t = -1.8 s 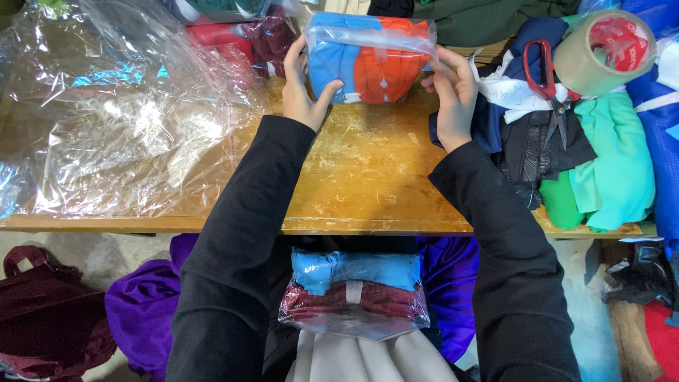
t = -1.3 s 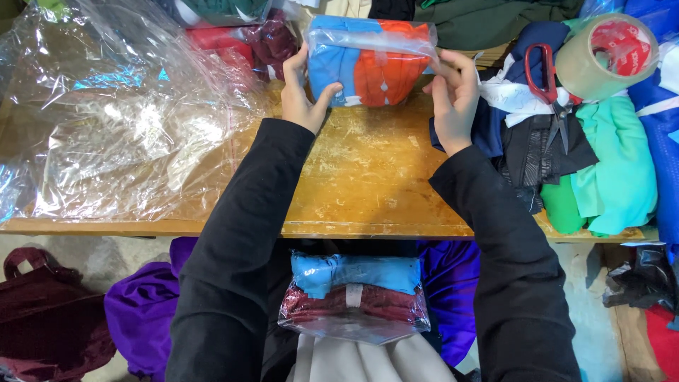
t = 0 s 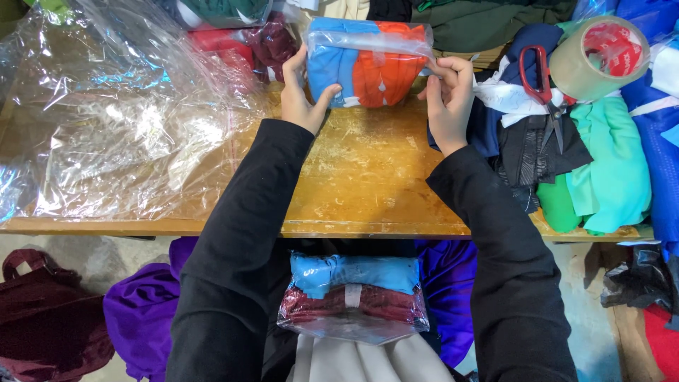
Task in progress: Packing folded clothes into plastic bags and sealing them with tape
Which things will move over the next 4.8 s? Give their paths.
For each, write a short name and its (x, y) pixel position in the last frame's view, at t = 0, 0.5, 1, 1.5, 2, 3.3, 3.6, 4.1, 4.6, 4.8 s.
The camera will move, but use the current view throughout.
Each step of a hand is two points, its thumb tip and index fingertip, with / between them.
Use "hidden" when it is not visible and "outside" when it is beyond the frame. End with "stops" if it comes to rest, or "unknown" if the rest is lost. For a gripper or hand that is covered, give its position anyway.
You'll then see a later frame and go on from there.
left hand: (339, 86)/(304, 47) (339, 85)/(303, 47) (336, 86)/(301, 45) (335, 90)/(301, 53) (335, 89)/(294, 46) (320, 71)/(306, 58) (320, 74)/(308, 57) (322, 75)/(311, 59) (324, 76)/(308, 52) (322, 74)/(307, 47)
right hand: (433, 77)/(439, 68) (433, 77)/(439, 70) (428, 80)/(437, 70) (419, 87)/(434, 67) (421, 87)/(437, 58) (399, 85)/(431, 57) (401, 86)/(434, 54) (405, 85)/(439, 53) stops

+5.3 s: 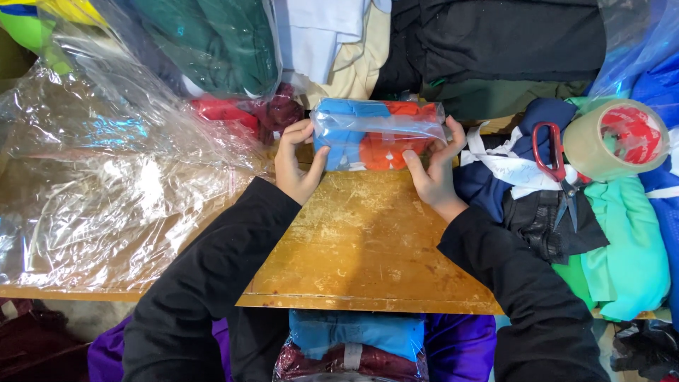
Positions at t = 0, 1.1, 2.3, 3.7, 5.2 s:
left hand: (325, 145)/(312, 125) (324, 146)/(313, 127) (323, 144)/(312, 128) (323, 147)/(310, 128) (347, 164)/(329, 126)
right hand: (408, 153)/(450, 121) (409, 160)/(444, 127) (407, 157)/(443, 125) (408, 157)/(444, 123) (392, 167)/(399, 167)

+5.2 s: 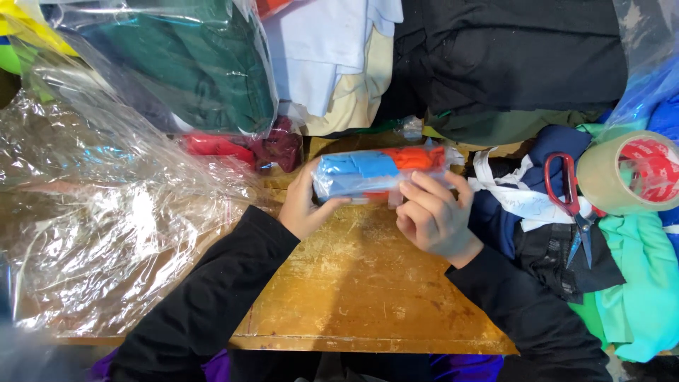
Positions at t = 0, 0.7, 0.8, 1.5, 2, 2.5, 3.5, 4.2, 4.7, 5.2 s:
plastic bag of maroon and light blue clothes: (69, 260) (69, 260) (69, 260) (69, 260) (69, 260) (69, 260) (89, 269) (335, 251) (355, 262) (347, 258)
left hand: (349, 197)/(330, 156) (346, 191)/(326, 152) (347, 190)/(323, 150) (345, 193)/(321, 148) (225, 153)/(239, 144) (132, 196)/(113, 158) (111, 276)/(90, 258) (407, 278)/(424, 207) (343, 183)/(374, 133) (349, 184)/(356, 132)
right hand: (397, 208)/(405, 206) (385, 191)/(389, 187) (389, 201)/(392, 195) (399, 197)/(396, 174) (398, 189)/(390, 178) (401, 186)/(394, 177) (399, 193)/(392, 176) (451, 174)/(465, 143) (434, 174)/(455, 156) (400, 277)/(384, 221)

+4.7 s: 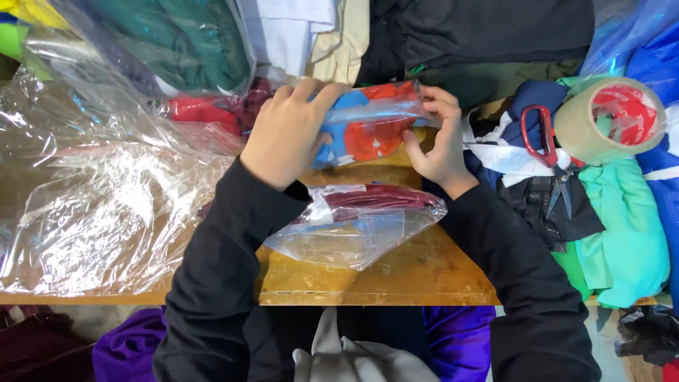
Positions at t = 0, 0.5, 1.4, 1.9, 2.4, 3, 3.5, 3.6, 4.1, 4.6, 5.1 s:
plastic bag of blue and orange clothes: (363, 123) (356, 125) (358, 130) (358, 130) (355, 124) (361, 113) (359, 117) (355, 121) (344, 134) (136, 132) (133, 133)
plastic bag of maroon and light blue clothes: (334, 215) (327, 213) (343, 197) (362, 212) stops
left hand: (321, 141)/(345, 87) (326, 140)/(328, 87) (268, 219)/(285, 178) (286, 202)/(278, 194) (287, 214)/(253, 191) (281, 206)/(248, 166) (184, 182)/(183, 138) (206, 161)/(211, 130) (301, 167)/(295, 124) (165, 143)/(157, 134) (90, 151)/(98, 157)
right hand: (409, 129)/(426, 108) (377, 226)/(360, 175) (411, 219)/(371, 162) (408, 146)/(424, 75) (386, 147)/(393, 97) (395, 126)/(411, 84) (399, 127)/(412, 84) (395, 130)/(406, 87) (384, 142)/(392, 95) (397, 130)/(394, 81) (405, 160)/(380, 128)

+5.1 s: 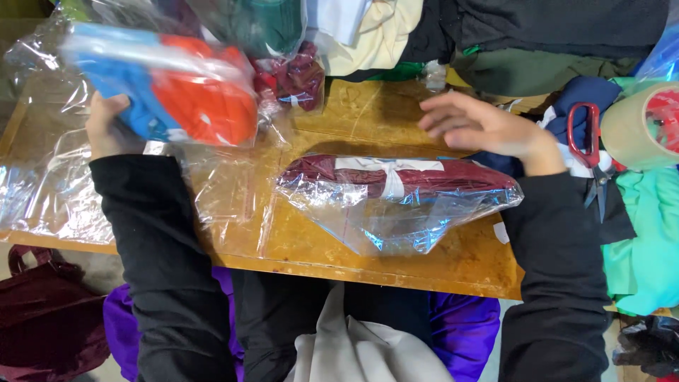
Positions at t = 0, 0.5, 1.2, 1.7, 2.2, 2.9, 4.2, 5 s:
plastic bag of maroon and light blue clothes: (396, 192) (396, 192) (400, 193) (391, 195) (396, 230) (397, 231) (386, 224) (387, 223)
left hand: (125, 99)/(132, 108) (125, 128)/(134, 120) (334, 159)/(364, 128) (349, 171)/(361, 136) (328, 138)/(321, 119) (338, 152)/(337, 139) (339, 149)/(341, 134) (346, 146)/(350, 125)
right hand: (448, 144)/(424, 108) (464, 158)/(436, 123) (442, 216)/(434, 205) (409, 113)/(391, 93) (443, 169)/(453, 156) (440, 193)/(445, 182) (412, 149)/(412, 127) (413, 156)/(423, 132)

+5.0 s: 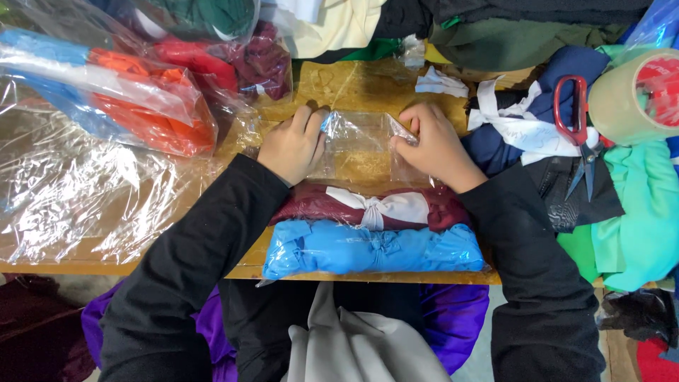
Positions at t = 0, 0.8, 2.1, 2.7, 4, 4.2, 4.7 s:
left hand: (324, 137)/(327, 114) (352, 195)/(359, 150) (350, 170)/(350, 123) (348, 176)/(346, 129) (348, 175)/(346, 128) (350, 171)/(346, 125) (352, 169)/(347, 121)
right hand: (396, 143)/(406, 117) (375, 191)/(351, 170) (362, 180)/(345, 140) (361, 184)/(342, 150) (360, 187)/(341, 150) (360, 180)/(342, 142) (356, 183)/(344, 140)

